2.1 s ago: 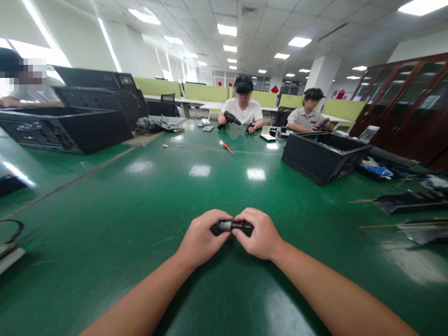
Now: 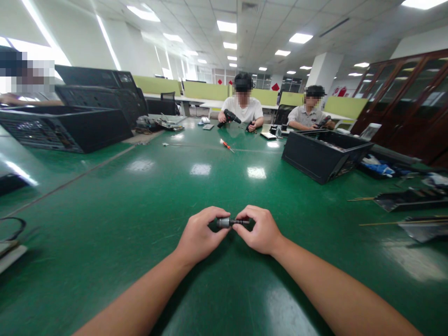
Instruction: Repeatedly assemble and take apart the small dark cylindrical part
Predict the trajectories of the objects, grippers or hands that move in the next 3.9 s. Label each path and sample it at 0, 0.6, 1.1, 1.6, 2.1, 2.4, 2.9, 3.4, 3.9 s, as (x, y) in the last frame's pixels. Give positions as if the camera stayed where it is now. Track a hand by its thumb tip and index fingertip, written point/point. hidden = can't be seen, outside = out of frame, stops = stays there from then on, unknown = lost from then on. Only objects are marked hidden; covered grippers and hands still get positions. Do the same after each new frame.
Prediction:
metal cylindrical part with dark shaft: (224, 222) (223, 221) (222, 219) (220, 218) (219, 217) stops
small dark coil spring: (239, 221) (240, 220) (240, 219) (241, 218) (242, 217) (242, 217) (244, 217) (245, 216) (258, 211)
left hand: (227, 226)/(229, 218) (227, 224)/(227, 216) (226, 223)/(226, 215) (224, 221)/(225, 214) (223, 219)/(224, 213) stops
right hand: (236, 226)/(238, 225) (238, 225)/(239, 223) (239, 224)/(240, 222) (240, 222)/(240, 222) (239, 222)/(241, 221) (240, 222)/(241, 221) (240, 221)/(241, 221) (241, 221)/(242, 220) (253, 213)/(254, 217)

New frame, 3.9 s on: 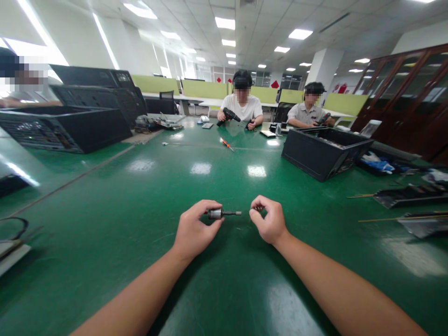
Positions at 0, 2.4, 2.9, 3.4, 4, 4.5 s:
metal cylindrical part with dark shaft: (217, 214) hidden hidden (172, 229) (230, 217) (237, 225)
small dark coil spring: (258, 208) hidden hidden hidden (242, 218) (248, 225)
right hand: (252, 210)/(254, 215) (238, 234)/(232, 225) (239, 230)/(231, 224) (240, 229)/(232, 216) (252, 198)/(245, 206) (246, 232)/(245, 214)

